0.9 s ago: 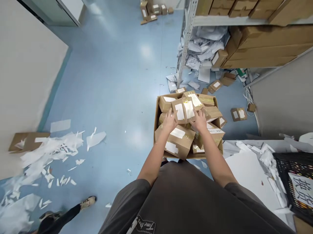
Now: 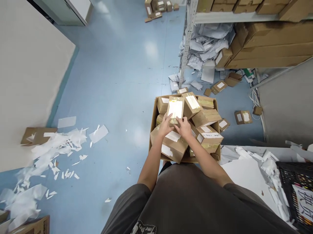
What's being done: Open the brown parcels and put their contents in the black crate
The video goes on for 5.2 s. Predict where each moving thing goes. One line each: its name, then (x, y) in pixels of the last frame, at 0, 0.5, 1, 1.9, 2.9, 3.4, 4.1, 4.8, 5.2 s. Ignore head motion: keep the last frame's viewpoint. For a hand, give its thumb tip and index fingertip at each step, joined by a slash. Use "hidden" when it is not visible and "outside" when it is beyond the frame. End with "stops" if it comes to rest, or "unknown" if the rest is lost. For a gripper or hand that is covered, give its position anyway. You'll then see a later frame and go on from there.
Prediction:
small brown parcel with white labels: (175, 110) (174, 113) (174, 113) (174, 113) (174, 113) (174, 113) (174, 113) (172, 112) (183, 112)
large taped brown parcel: (170, 144) (170, 144) (171, 141) (166, 142) (167, 152) stops
left hand: (174, 126)/(172, 113) (164, 119)/(166, 110) (163, 117)/(161, 108) (153, 144)/(146, 140) (157, 157)/(149, 148) (158, 157)/(151, 146) (169, 121)/(164, 108) (168, 118)/(165, 108) (175, 122)/(173, 108)
right hand: (175, 125)/(176, 118) (167, 126)/(167, 118) (180, 124)/(180, 115) (176, 143)/(182, 132) (177, 155)/(184, 142) (179, 157)/(187, 144) (185, 126)/(192, 115) (178, 118)/(183, 109) (189, 122)/(200, 110)

